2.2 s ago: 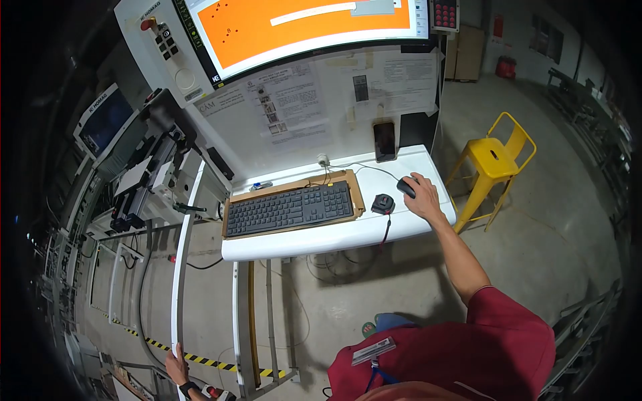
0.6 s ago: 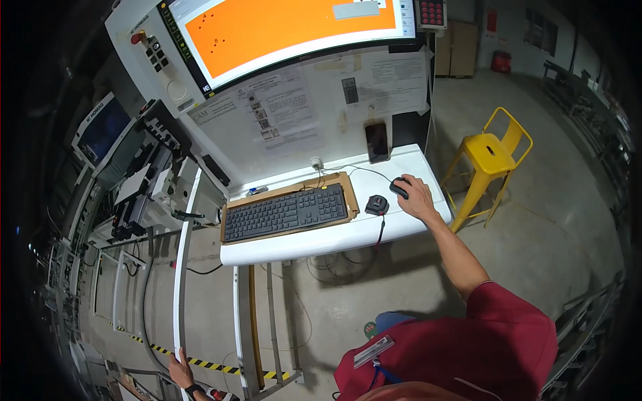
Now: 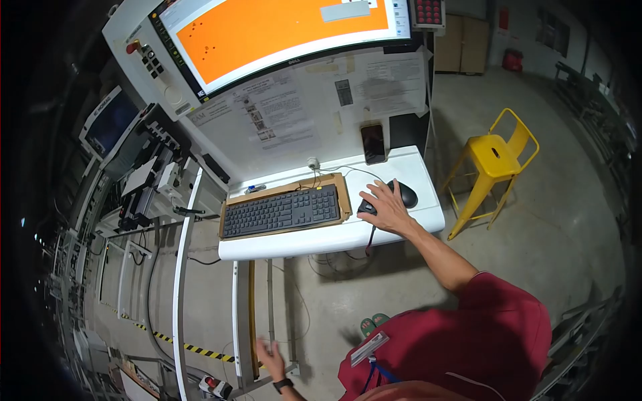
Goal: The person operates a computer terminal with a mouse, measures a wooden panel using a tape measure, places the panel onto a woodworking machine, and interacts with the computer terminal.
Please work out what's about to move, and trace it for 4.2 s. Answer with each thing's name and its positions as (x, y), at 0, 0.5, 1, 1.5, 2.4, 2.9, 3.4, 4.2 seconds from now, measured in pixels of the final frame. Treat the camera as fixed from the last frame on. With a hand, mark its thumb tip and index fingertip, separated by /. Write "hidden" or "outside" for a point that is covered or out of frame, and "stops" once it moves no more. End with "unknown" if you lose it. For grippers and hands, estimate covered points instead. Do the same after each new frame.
black and red tape measure: (368, 207) (331, 257) outside outside outside outside outside (345, 247)
left hand: (275, 344)/(261, 337) (323, 344)/(320, 336) outside outside outside outside outside outside/(289, 398)
right hand: (362, 215)/(364, 195) (328, 274)/(319, 256) outside outside outside outside outside (331, 250)/(335, 227)

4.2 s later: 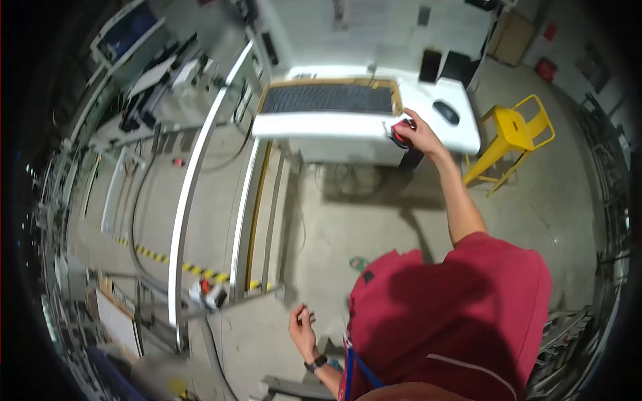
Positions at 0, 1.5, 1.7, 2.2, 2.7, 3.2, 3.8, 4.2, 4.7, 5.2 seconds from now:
black and red tape measure: (403, 133) (425, 110) (425, 110) (425, 110) (425, 110) (425, 110) (425, 110) hidden hidden hidden
light grey panel with QR label: outside outside outside outside outside outside outside (237, 389) (120, 284) (110, 242)
left hand: (305, 310)/(303, 305) (209, 355)/(204, 347) (181, 337)/(181, 333) (178, 317)/(184, 306) (207, 376)/(216, 372) outside/(258, 400) (178, 396)/(187, 393) (140, 369)/(150, 366) (114, 304)/(115, 301) (99, 283)/(104, 279)
right hand: (398, 127)/(400, 112) (179, 247)/(175, 243) (155, 258)/(157, 254) (163, 288)/(168, 285) outside outside outside outside (88, 301)/(95, 297) (100, 240)/(105, 233)

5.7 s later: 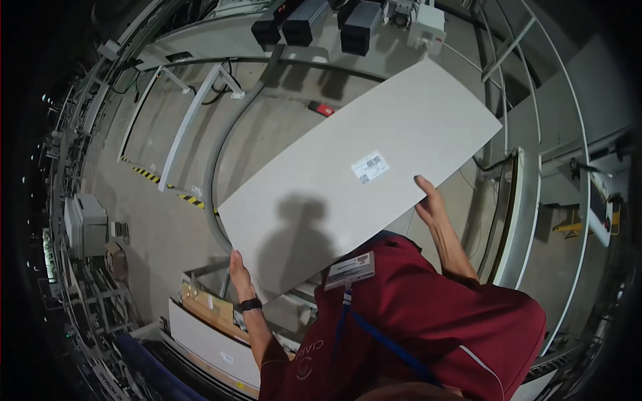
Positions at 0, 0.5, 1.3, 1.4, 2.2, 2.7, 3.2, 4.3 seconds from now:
light grey panel with QR label: (356, 175) (282, 55) (294, 6) (301, 11) outside stops
light grey panel with drilled holes: outside outside outside outside outside (327, 39) (235, 275) (236, 361)
left hand: (236, 251)/(238, 248) (195, 94)/(195, 94) (244, 8)/(242, 9) outside outside (252, 10)/(257, 16) (260, 98)/(262, 99) (241, 191)/(255, 184)
right hand: (420, 178)/(412, 173) (334, 62)/(333, 64) (319, 18)/(321, 27) (322, 25)/(323, 36) outside (272, 27)/(277, 31) (202, 267)/(205, 270) (223, 332)/(225, 345)

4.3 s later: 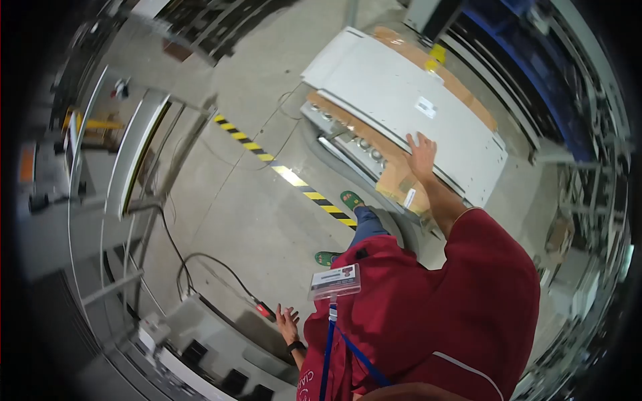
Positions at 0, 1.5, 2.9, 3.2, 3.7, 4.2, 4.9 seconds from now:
light grey panel with QR label: (191, 379) outside outside outside stops
silver sliding support beam with black handle: (263, 393) (263, 393) (263, 393) (263, 393) (252, 395) outside outside
left hand: (286, 310)/(279, 305) outside outside stops
right hand: (406, 154)/(409, 136) (212, 388)/(213, 383) (206, 398)/(207, 393) outside/(251, 393) outside/(256, 394) outside outside/(266, 397)

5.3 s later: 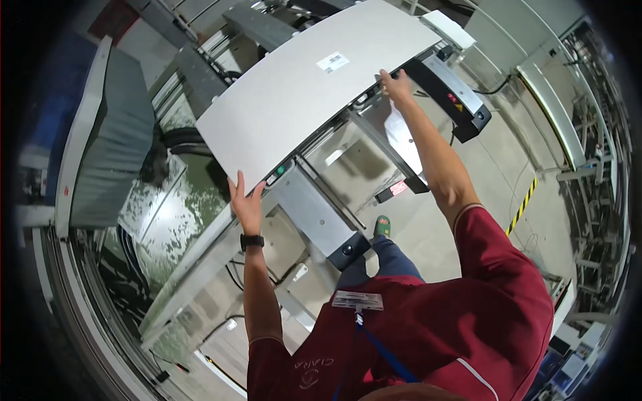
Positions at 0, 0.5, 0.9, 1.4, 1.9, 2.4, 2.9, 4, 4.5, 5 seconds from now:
light grey panel with QR label: (311, 85) (305, 84) (313, 80) (305, 85) (282, 107) (304, 88) (313, 86) (372, 41) stops
left hand: (263, 183)/(240, 170) (254, 193)/(232, 179) (259, 186)/(239, 171) (262, 185)/(240, 170) (265, 186)/(246, 170) (263, 185)/(240, 169) (246, 184)/(242, 181) (515, 181)/(515, 171) (573, 161)/(571, 157) (600, 158)/(597, 149)
right hand: (380, 74)/(396, 72) (372, 78)/(393, 75) (378, 73)/(397, 71) (380, 72)/(386, 71) (382, 73)/(390, 68) (379, 72)/(386, 72) (380, 74)/(382, 81) (481, 282)/(474, 282) (554, 251)/(550, 255) (572, 248)/(570, 250)

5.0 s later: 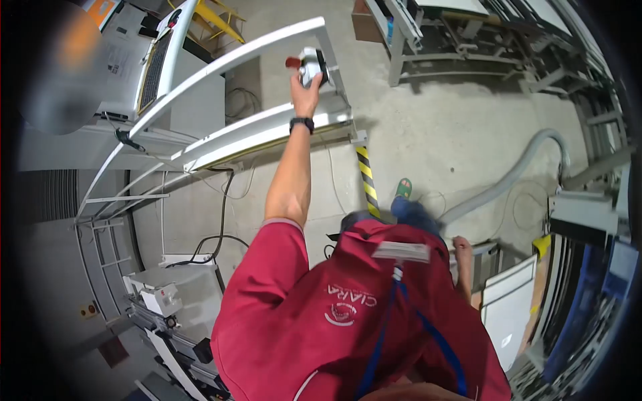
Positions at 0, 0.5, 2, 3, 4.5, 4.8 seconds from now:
left hand: (318, 76)/(299, 73) (315, 76)/(290, 78) (252, 24)/(253, 30) (266, 28)/(268, 31) (213, 68)/(231, 72) (219, 77)/(230, 83)
right hand: (454, 237)/(454, 239) (406, 84)/(408, 84) (310, 14)/(311, 16) (303, 10)/(303, 13) (177, 7)/(173, 7) (173, 13)/(166, 14)

